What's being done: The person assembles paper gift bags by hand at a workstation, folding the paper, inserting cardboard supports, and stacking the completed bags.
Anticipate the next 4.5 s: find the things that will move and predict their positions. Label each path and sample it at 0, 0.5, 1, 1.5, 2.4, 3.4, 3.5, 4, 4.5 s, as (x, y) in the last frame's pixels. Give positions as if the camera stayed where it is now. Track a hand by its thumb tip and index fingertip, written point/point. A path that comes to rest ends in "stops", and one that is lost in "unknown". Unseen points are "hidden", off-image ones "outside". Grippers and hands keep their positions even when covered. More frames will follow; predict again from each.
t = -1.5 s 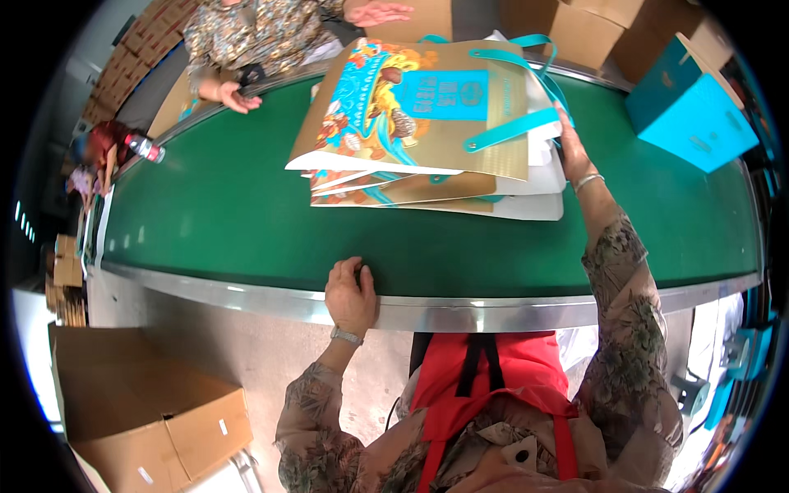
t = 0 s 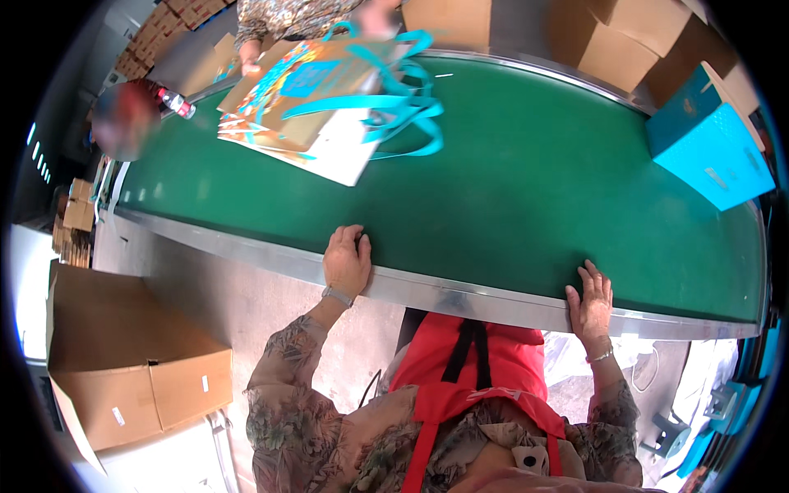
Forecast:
open turquoise cardboard gift box: (713, 139) (713, 139) (713, 139) (716, 148) (732, 199) (735, 201) (737, 202) (747, 190) (737, 177)
left hand: (364, 238)/(360, 230) (351, 240)/(348, 232) (346, 240)/(343, 231) (343, 249)/(340, 239) (367, 235)/(357, 227) (434, 227)/(423, 218) (435, 225)/(424, 215) (458, 233)/(446, 223) (442, 246)/(435, 234)
right hand: (571, 291)/(583, 270) (561, 296)/(574, 278) (682, 189)/(707, 169) (738, 136)/(735, 118) (721, 223)/(721, 208) (716, 217)/(717, 209) (718, 211)/(719, 205) (738, 174)/(744, 157) (731, 145)/(740, 122)

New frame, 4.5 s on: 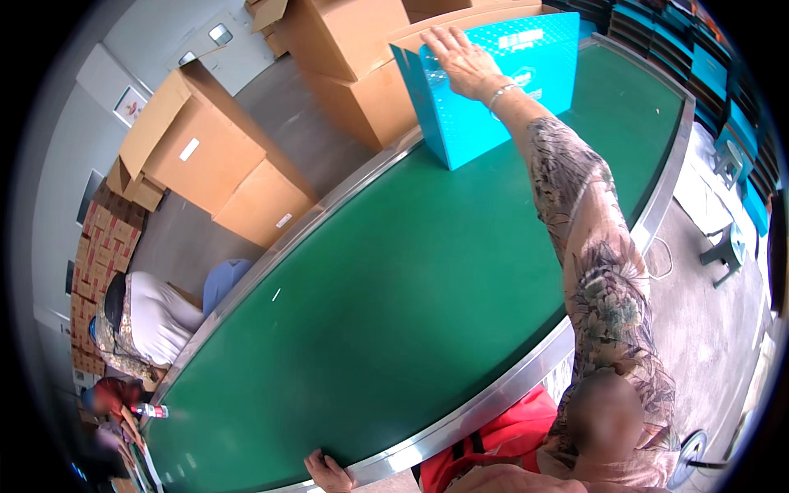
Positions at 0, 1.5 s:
open turquoise cardboard gift box: (493, 84) (516, 114)
left hand: (330, 458)/(321, 451) (308, 468)/(304, 462)
right hand: (453, 66)/(425, 31) (477, 377)/(486, 346)

